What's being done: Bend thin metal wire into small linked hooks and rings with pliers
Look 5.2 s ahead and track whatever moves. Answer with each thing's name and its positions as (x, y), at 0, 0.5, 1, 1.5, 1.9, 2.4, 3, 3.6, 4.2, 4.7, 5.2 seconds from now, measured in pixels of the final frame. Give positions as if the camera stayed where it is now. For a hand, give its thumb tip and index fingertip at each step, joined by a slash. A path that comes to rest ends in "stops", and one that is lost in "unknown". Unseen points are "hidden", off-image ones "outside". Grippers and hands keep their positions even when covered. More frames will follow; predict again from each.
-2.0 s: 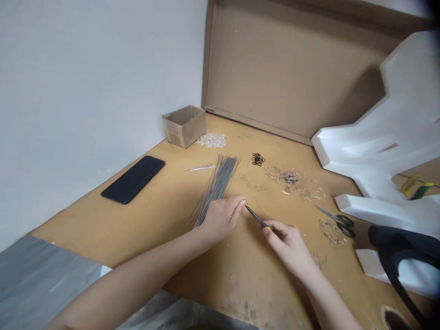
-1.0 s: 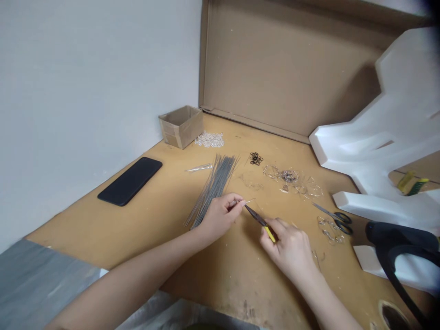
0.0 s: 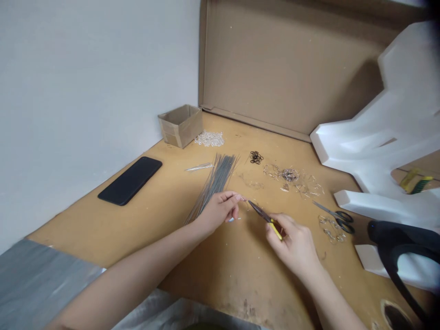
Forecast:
left hand: (243, 195)/(246, 203) (245, 198)/(247, 207) (245, 198)/(245, 208) (246, 199)/(245, 210) (246, 200)/(245, 212) (246, 199)/(247, 210) (246, 200)/(248, 211) (248, 202)/(251, 208) (253, 210)/(252, 213) stops
right hand: (270, 226)/(266, 220) (268, 223)/(268, 213) (266, 223)/(266, 213) (267, 224)/(266, 215) (269, 223)/(267, 212) (267, 223)/(267, 212) (267, 224)/(267, 215) (273, 223)/(266, 219) (272, 222)/(265, 222) (271, 225)/(267, 214) (273, 224)/(267, 217)

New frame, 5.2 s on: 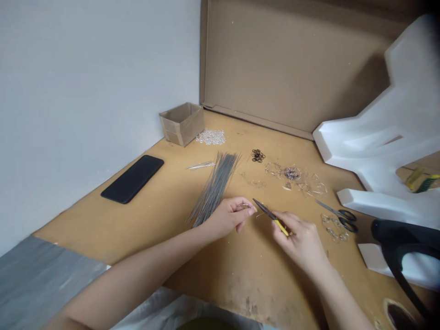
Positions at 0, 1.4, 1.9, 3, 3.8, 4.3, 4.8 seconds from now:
left hand: (255, 210)/(254, 213) (254, 208)/(254, 211) (253, 205)/(254, 208) (255, 209)/(251, 209) (253, 206)/(250, 210) (253, 203)/(253, 204) (252, 209)/(252, 208)

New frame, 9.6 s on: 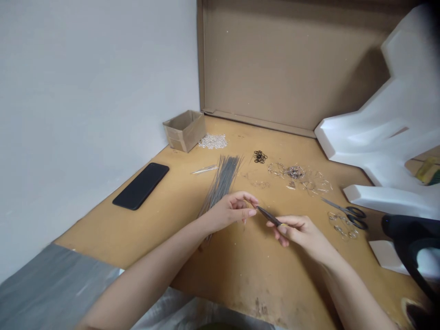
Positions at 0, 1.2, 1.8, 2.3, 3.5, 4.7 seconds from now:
yellow-handled pliers: (277, 223) (273, 229) (273, 222) (271, 233) (272, 234) (275, 226)
thin curved metal wire: (251, 206) (255, 219) (252, 210) (246, 223) (245, 224) (253, 212)
left hand: (256, 213)/(259, 205) (258, 220)/(258, 219) (250, 206)/(248, 216) (247, 210)/(242, 219) (248, 212)/(242, 219) (254, 212)/(248, 216)
right hand: (277, 228)/(267, 227) (277, 232)/(265, 234) (275, 224)/(269, 231) (272, 238)/(265, 242) (273, 238)/(266, 242) (275, 230)/(271, 237)

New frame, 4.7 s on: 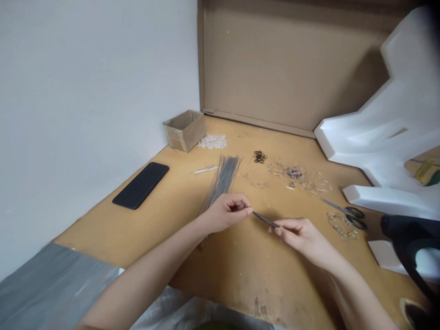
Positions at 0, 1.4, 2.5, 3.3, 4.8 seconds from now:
yellow-handled pliers: (274, 225) (267, 229) (265, 223) (270, 225) (276, 219)
left hand: (254, 212)/(247, 215) (247, 198)/(244, 208) (247, 203)/(242, 213) (251, 203)/(246, 214) (251, 213)/(253, 215)
right hand: (274, 229)/(270, 237) (269, 231)/(262, 237) (270, 227)/(265, 217) (272, 228)/(268, 222) (278, 222)/(275, 231)

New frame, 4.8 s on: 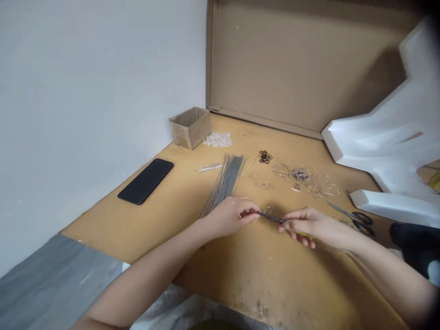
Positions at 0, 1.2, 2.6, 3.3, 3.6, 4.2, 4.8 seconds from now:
yellow-handled pliers: (283, 222) (274, 221) stops
thin curved metal wire: (266, 211) (267, 212) (269, 199) (269, 211) (271, 211) (274, 209) (269, 207)
left hand: (257, 215)/(259, 216) (257, 210)/(254, 215) (259, 201)/(254, 203) (259, 205)/(256, 209) (260, 206)/(257, 210) (261, 204)/(259, 207) (259, 202)/(255, 211)
right hand: (285, 226)/(281, 234) (275, 214)/(268, 210) (280, 188)/(276, 194) (268, 200)/(264, 209) (267, 198)/(265, 207) (269, 194)/(267, 201) (267, 196)/(262, 202)

